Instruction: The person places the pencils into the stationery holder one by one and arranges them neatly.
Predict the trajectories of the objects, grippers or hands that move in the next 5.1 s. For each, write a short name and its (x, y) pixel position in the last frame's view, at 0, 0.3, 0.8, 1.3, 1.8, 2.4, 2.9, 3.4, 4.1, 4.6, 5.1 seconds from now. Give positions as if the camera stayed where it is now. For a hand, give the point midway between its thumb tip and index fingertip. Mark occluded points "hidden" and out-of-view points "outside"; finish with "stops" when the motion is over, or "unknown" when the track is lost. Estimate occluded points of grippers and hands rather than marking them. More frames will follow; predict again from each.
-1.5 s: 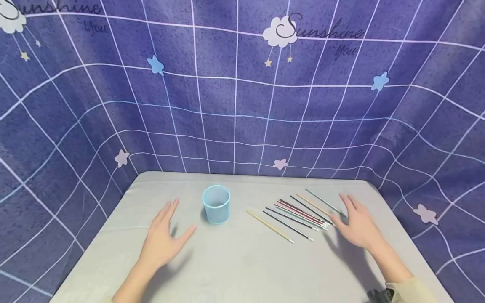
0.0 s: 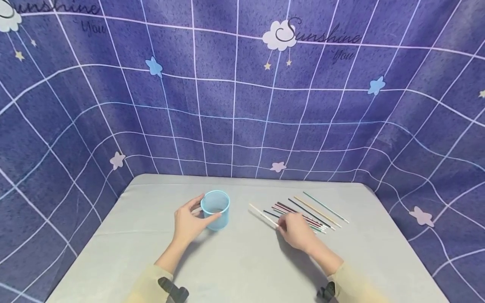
yellow pencil: (271, 221) (270, 189) (247, 169) (219, 181) (209, 194) (210, 202) stops
dark blue pencil: (273, 216) (273, 216) (273, 216) (273, 216) (273, 216) (273, 216) (273, 216) (273, 216) (285, 225) (281, 192) (264, 155)
right hand: (274, 227) (269, 203) (241, 183) (217, 191) (209, 201) (210, 205) (237, 189) (272, 212) (277, 225) (273, 192) (258, 160)

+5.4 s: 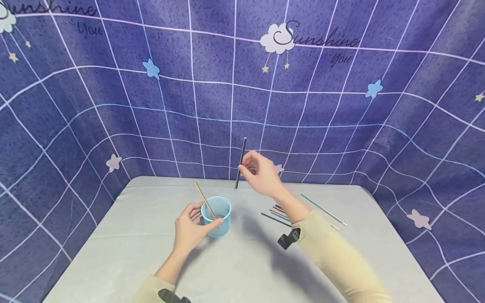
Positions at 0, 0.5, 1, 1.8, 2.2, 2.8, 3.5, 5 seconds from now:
dark blue pencil: (241, 163) (215, 184) (210, 199) stops
dark navy pencil: (286, 224) (286, 224) (286, 224) (286, 224) (286, 224) (286, 224) (287, 220) (270, 188)
right hand: (235, 166) (211, 185) (206, 196) (209, 191) (231, 179) (265, 189) (280, 217) (262, 189)

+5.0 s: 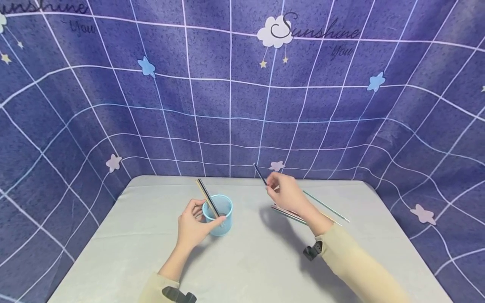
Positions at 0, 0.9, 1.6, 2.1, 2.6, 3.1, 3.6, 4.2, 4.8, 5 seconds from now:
dark navy pencil: (269, 187) (227, 173) (218, 194) (215, 199) stops
right hand: (262, 187) (222, 176) (213, 192) (211, 199) (210, 198) (217, 189) (253, 185) (274, 196) (284, 212) (286, 215)

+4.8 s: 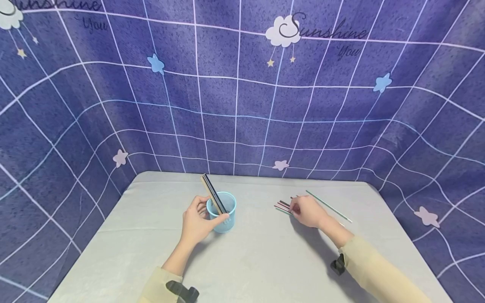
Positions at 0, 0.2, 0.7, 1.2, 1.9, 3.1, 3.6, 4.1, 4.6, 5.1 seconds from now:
teal pencil: (288, 213) (296, 217) (300, 219) (296, 211) (268, 183) (231, 178) (224, 191) (223, 193) stops
right hand: (287, 210) (289, 214) (289, 217) (285, 206) (262, 176) (227, 174) (218, 185) (216, 188) stops

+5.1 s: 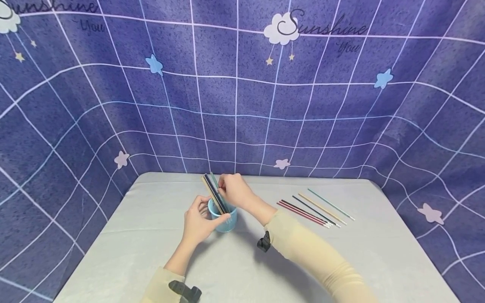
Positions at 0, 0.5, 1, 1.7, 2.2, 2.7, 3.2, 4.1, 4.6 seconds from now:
red pencil: (301, 215) (301, 215) (301, 215) (301, 215) (296, 212) (301, 217) (290, 188) (235, 174) (222, 194)
right hand: (215, 187) (216, 188) (240, 178) (278, 190) (288, 209) (290, 214) (281, 184) (232, 171) (218, 189)

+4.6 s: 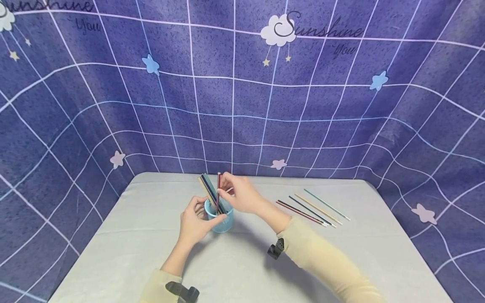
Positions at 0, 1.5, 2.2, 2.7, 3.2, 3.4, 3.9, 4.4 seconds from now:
red pencil: (218, 194) (208, 199) stops
red pencil: (300, 214) (300, 214) (300, 214) (300, 214) (299, 215) (299, 215) (288, 197) (248, 174)
right hand: (215, 189) (207, 193) (265, 181) (283, 201) (288, 210) (289, 210) (280, 188) (248, 163)

